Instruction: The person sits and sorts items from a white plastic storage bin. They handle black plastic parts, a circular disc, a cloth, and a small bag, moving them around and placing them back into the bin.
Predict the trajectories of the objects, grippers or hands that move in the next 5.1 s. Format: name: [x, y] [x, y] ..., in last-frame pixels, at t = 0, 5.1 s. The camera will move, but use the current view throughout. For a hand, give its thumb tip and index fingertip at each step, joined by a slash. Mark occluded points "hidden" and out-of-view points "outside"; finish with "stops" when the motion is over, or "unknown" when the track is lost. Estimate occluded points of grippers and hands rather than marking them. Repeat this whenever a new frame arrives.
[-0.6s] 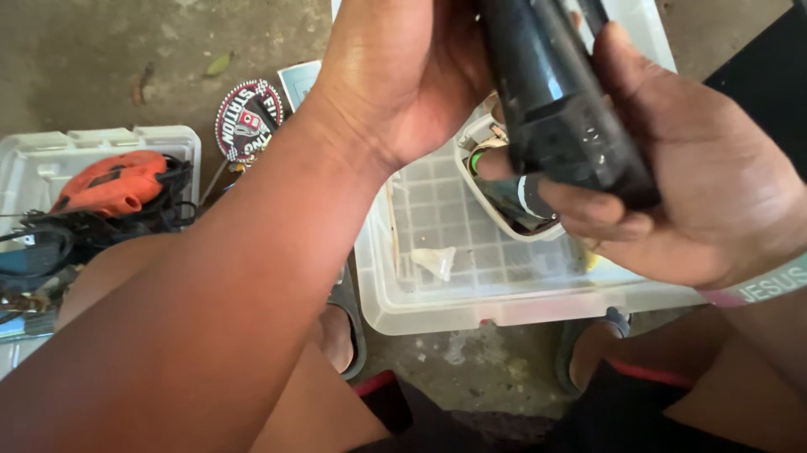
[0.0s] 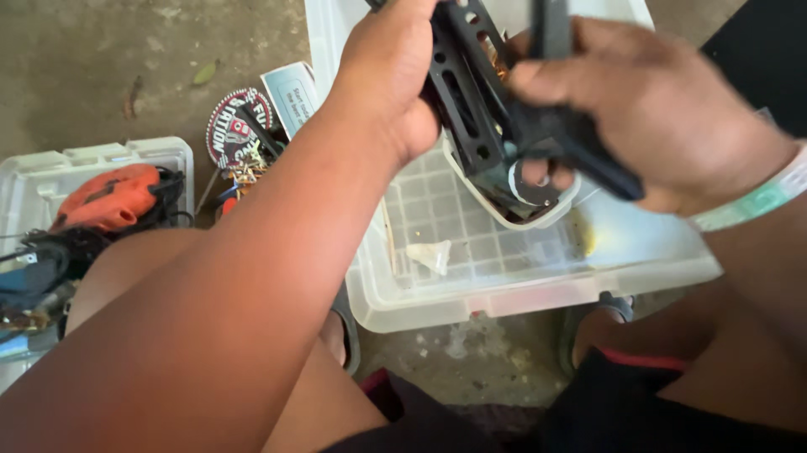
black slotted metal rails: [464, 94] [430, 99]
curved glossy black plastic leg: [561, 126] [485, 158]
right hand: [534, 71]/[499, 87] [455, 119]/[439, 144]

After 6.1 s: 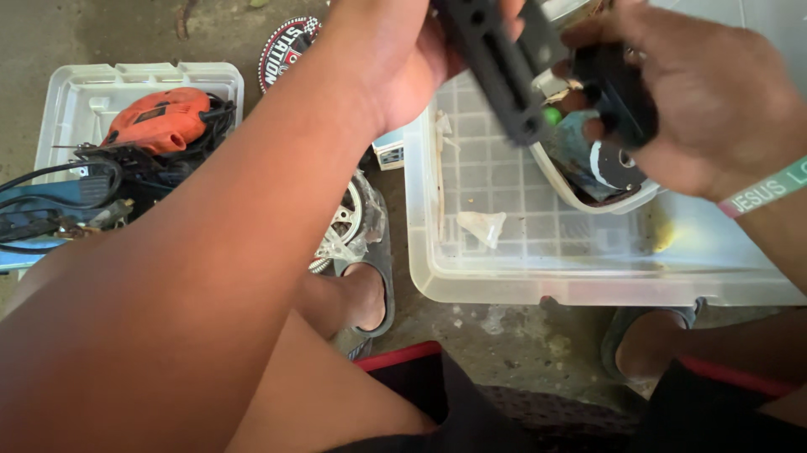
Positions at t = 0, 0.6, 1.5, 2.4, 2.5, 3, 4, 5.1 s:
black slotted metal rails: [494, 67] [429, 80] [392, 32] [282, 54] [283, 57] [273, 67] [293, 60] [791, 36]
black metal bracket with bolts: hidden [471, 35] [416, 29] [302, 47] [303, 46] [294, 56] [306, 59] outside
curved glossy black plastic leg: [612, 88] [479, 120] hidden hidden hidden hidden hidden [730, 238]
curved glossy black plastic leg: hidden hidden hidden hidden hidden hidden [263, 111] outside
right hand: outside/[558, 39] [465, 50]/[436, 52] [383, 95]/[400, 81] [297, 114]/[315, 109] [297, 112]/[316, 111] [288, 119]/[309, 119] [301, 112]/[307, 113] [751, 102]/[682, 80]

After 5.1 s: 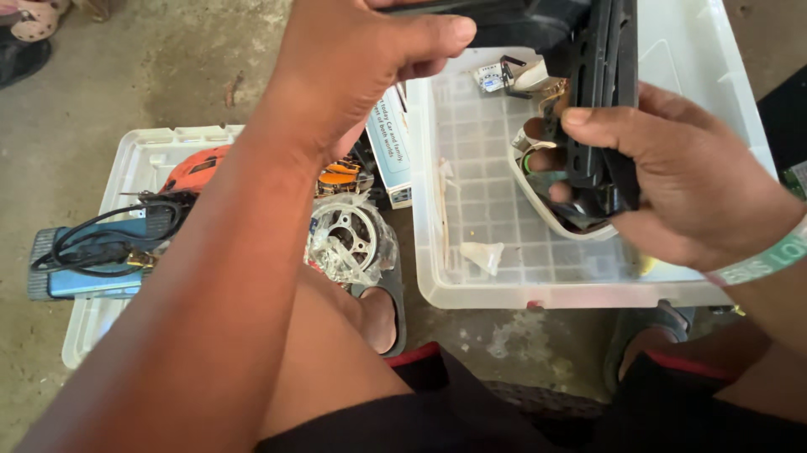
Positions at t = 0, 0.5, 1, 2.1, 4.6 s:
black slotted metal rails: [593, 88] [653, 98] [656, 100] [643, 93] [641, 112]
black metal bracket with bolts: [624, 94] [684, 123] [681, 137] [667, 122] [661, 134]
curved glossy black plastic leg: [586, 201] [622, 141] [590, 120] [584, 57] [581, 87]
curved glossy black plastic leg: [511, 23] [525, 78] [536, 105] [541, 85] [536, 105]
left hand: [460, 25]/[449, 21] [469, 4]/[458, 25] [541, 13]/[555, 50] [504, 4]/[489, 11] [576, 24]/[586, 57]
right hand: [577, 122]/[551, 112] [648, 69]/[608, 80] [679, 72]/[638, 95] [627, 100]/[615, 66] [590, 121]/[598, 91]

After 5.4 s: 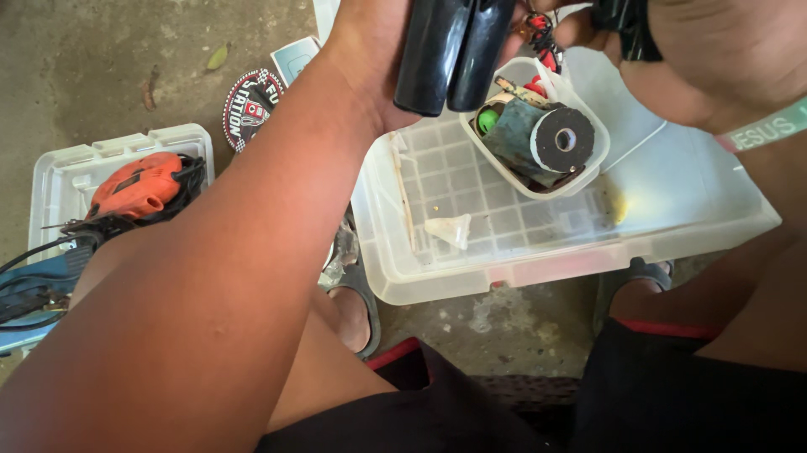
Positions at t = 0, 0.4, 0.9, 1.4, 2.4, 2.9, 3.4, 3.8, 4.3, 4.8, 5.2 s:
black slotted metal rails: [614, 18] [613, 19] [596, 44] [602, 29] [615, 32] [637, 38] [661, 32] [662, 35] [638, 24] [609, 24] [586, 28]
black metal bracket with bolts: [641, 35] [642, 40] [623, 58] [630, 49] [640, 47] [659, 59] [686, 54] [685, 63] [659, 60] [632, 56] [614, 59]
curved glossy black plastic leg: [482, 50] [489, 53] [507, 31] [507, 48] [531, 48] [557, 51] [597, 52] [600, 55] [565, 51] [533, 57] [511, 55]
curved glossy black plastic leg: [431, 50] [443, 57] [453, 58] [457, 58] [447, 62] [423, 56] [435, 48] [435, 45] [407, 29] [448, 47] [464, 56]
right hand: outside/[584, 4] outside outside outside outside outside/[620, 5] outside outside outside outside outside

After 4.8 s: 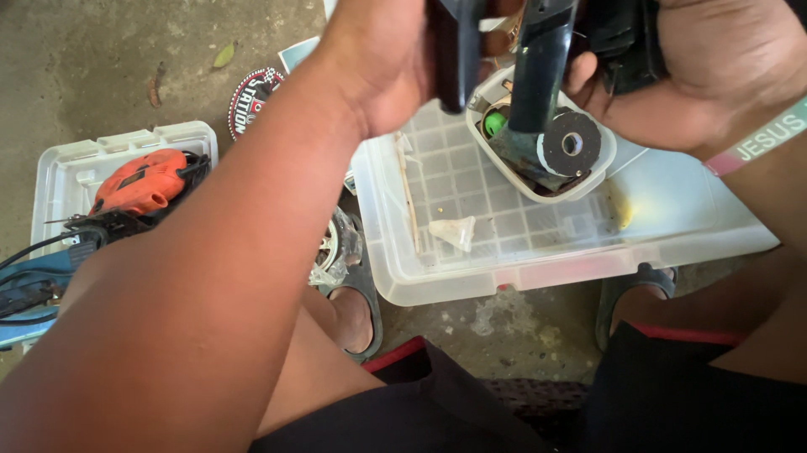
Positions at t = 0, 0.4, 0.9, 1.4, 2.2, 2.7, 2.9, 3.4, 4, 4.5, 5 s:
black slotted metal rails: [618, 31] [595, 35] [598, 41] [613, 38] [471, 71] [305, 146] [274, 140] [279, 111] [499, 113] [537, 94] [538, 59]
black metal bracket with bolts: [641, 63] [623, 66] [623, 70] [635, 66] [491, 64] [309, 120] [276, 116] [279, 81] [534, 103] [565, 79] [580, 45]
curved glossy black plastic leg: [542, 63] [520, 60] [515, 81] [362, 112] [245, 137] [296, 179] [305, 173] [306, 169] [307, 160] stops
curved glossy black plastic leg: [456, 50] [473, 60] [469, 94] [316, 109] [188, 122] [251, 168] [258, 161] [271, 166] [295, 176] stops
left hand: outside outside/[526, 3] [554, 13]/[542, 34] unknown
right hand: outside outside outside outside/[582, 1] [498, 71]/[482, 126] [325, 177]/[343, 206] [282, 160]/[302, 202] [306, 103]/[320, 164] [526, 154]/[537, 199] [558, 148]/[555, 167] [587, 128]/[586, 89]

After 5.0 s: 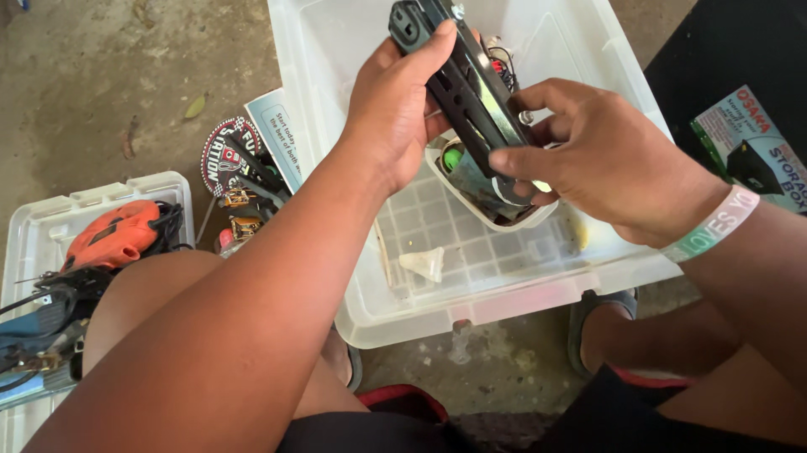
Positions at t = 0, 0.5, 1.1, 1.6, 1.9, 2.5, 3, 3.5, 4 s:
black slotted metal rails: [456, 101] [471, 86] [467, 84] [405, 99] [422, 114] [437, 152] [431, 151] [427, 156] [425, 158]
black metal bracket with bolts: [489, 88] [519, 86] [543, 88] [574, 81] [570, 90] [525, 104] [516, 101] stops
left hand: [443, 27]/[461, 35] [437, 12]/[447, 15] [414, 3]/[431, 19] outside/[389, 21] [414, 1]/[425, 39] [495, 44]/[497, 54] [497, 58]/[491, 55] [492, 61]/[483, 68] [489, 65]/[486, 72]
right hand: [501, 158]/[503, 123] [549, 83]/[523, 100] [549, 55]/[539, 76] [567, 17]/[545, 48] [560, 17]/[530, 50] [523, 77]/[520, 80] [532, 64]/[536, 66] [531, 64]/[522, 67] [530, 77]/[524, 74]

